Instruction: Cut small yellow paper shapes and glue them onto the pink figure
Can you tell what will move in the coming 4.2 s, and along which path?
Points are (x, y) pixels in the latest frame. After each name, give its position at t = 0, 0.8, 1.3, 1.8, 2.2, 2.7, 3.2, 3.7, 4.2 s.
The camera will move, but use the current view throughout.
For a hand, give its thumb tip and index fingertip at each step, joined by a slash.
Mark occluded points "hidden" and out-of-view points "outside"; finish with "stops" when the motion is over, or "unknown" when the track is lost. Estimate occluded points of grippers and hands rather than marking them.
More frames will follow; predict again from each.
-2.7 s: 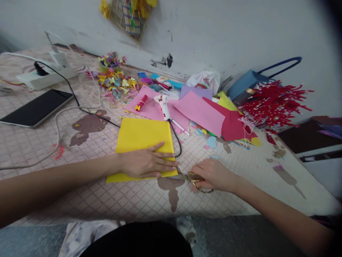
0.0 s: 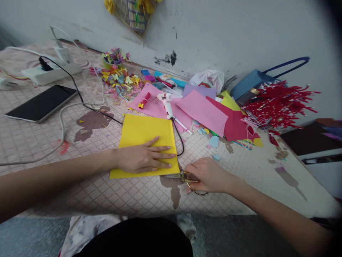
gold-handled scissors: (183, 176) (178, 176) (180, 177) (179, 176) (174, 177) (175, 178) (176, 178) (173, 178) (176, 179)
left hand: (157, 171)/(174, 170) (157, 171)/(174, 170) (158, 171)/(174, 169) (158, 170)/(174, 169) (158, 171)/(174, 169) (145, 174)/(162, 171) (144, 175)/(163, 172) (141, 170)/(158, 167) (138, 169)/(156, 171)
right hand: (188, 186)/(191, 176) (183, 185)/(186, 175) (184, 188)/(189, 177) (182, 186)/(187, 176) (179, 189)/(183, 177) (180, 189)/(183, 177) (180, 187)/(183, 176) (178, 190)/(182, 178) (180, 192)/(183, 179)

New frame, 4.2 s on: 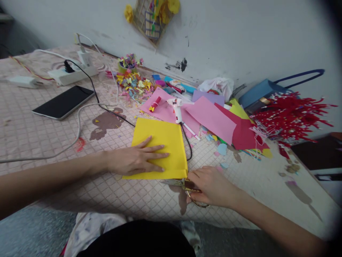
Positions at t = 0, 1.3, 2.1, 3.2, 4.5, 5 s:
gold-handled scissors: (184, 184) (182, 183) (180, 183) (174, 183) (169, 183) (165, 183)
right hand: (188, 198)/(190, 185) (185, 192)/(190, 182) (184, 196)/(188, 183) (178, 195)/(183, 183) (174, 193)/(178, 183) (171, 197)/(175, 184)

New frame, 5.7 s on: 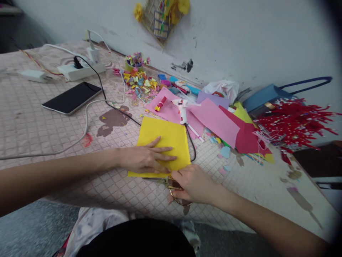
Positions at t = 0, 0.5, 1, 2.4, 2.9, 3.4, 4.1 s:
gold-handled scissors: (167, 182) (164, 182) (162, 183) (158, 182) (155, 183) (153, 182) (164, 184)
left hand: (158, 172)/(171, 175) (158, 173)/(169, 176) (158, 174)/(170, 175) (144, 172)/(161, 168) (144, 172)/(161, 167) (145, 172)/(161, 167) (144, 168)/(162, 163)
right hand: (170, 197)/(177, 182) (168, 197)/(174, 182) (168, 196)/(173, 182) (163, 197)/(169, 182) (160, 198)/(167, 182) (157, 196)/(164, 182) (164, 195)/(173, 185)

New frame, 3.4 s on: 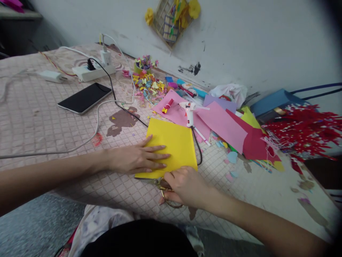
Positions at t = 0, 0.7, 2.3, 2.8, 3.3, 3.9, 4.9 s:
gold-handled scissors: (160, 183) (170, 187) (260, 126) (217, 133) stops
yellow paper sheet: (169, 146) (171, 148) (223, 116) (214, 115) stops
narrow yellow paper strip: hidden hidden (174, 147) (172, 149) (186, 142) (192, 140) (202, 138)
left hand: (152, 173)/(168, 169) (152, 169)/(170, 166) (190, 143)/(184, 149) (186, 142)/(180, 145) (186, 145)/(179, 148) (185, 144)/(181, 140) (185, 148)/(191, 143)
right hand: (163, 198)/(171, 184) (170, 198)/(180, 188) (253, 129)/(254, 130) (223, 131)/(223, 130) (204, 131)/(203, 135) (198, 136)/(194, 139) (192, 140)/(190, 133)

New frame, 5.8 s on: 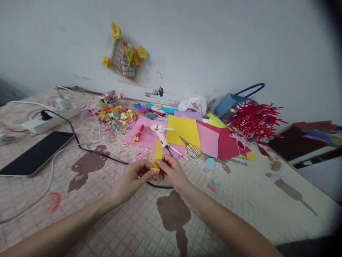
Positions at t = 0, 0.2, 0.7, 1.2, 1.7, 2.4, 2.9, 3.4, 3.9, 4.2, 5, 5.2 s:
gold-handled scissors: (190, 147) (190, 147) (190, 147) (190, 147) (190, 147) (190, 147) (189, 146) (195, 145) (164, 170) (164, 170) (163, 173) (160, 172)
narrow yellow paper strip: (158, 156) (155, 159) (161, 159) (159, 163) (159, 163) (161, 162) (157, 164) (158, 163) (149, 159) (146, 156) (148, 157) (148, 158)
left hand: (157, 172)/(156, 175) (155, 169)/(152, 173) (156, 170)/(152, 174) (155, 168)/(151, 167) (155, 168)/(152, 174) (155, 170)/(152, 173) (155, 168)/(151, 167) (155, 168)/(151, 162) (150, 162)/(146, 164) (147, 158)/(144, 160) (148, 161)/(145, 161) (148, 161)/(144, 162)
right hand: (158, 160)/(159, 166) (154, 161)/(156, 167) (157, 163)/(156, 167) (155, 166)/(155, 168) (159, 164)/(157, 170) (160, 162)/(158, 170) (190, 148)/(193, 148) (196, 149)/(197, 149) (161, 178)/(164, 179) (160, 181)/(170, 180) (160, 181)/(168, 183) (160, 179)/(168, 185)

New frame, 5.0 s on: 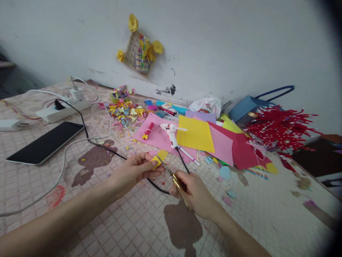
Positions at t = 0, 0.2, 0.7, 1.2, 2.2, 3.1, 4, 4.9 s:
gold-handled scissors: (174, 178) (172, 176) (171, 177) (171, 177) (203, 152) stops
narrow yellow paper strip: (159, 158) (159, 159) (159, 159) (159, 159) (162, 162) (173, 168) (169, 172) (175, 170)
left hand: (159, 162)/(155, 162) (159, 163)/(154, 164) (159, 163)/(154, 164) (158, 162)/(154, 165) (161, 167)/(156, 168) (169, 181)/(168, 180) (164, 169)/(166, 181) (166, 171)/(166, 183)
right hand: (170, 187)/(180, 190) (171, 185)/(180, 192) (168, 185)/(180, 194) (167, 186)/(180, 194) (202, 153)/(201, 156) (169, 171)/(170, 171) (168, 172)/(169, 172) (167, 171)/(168, 176)

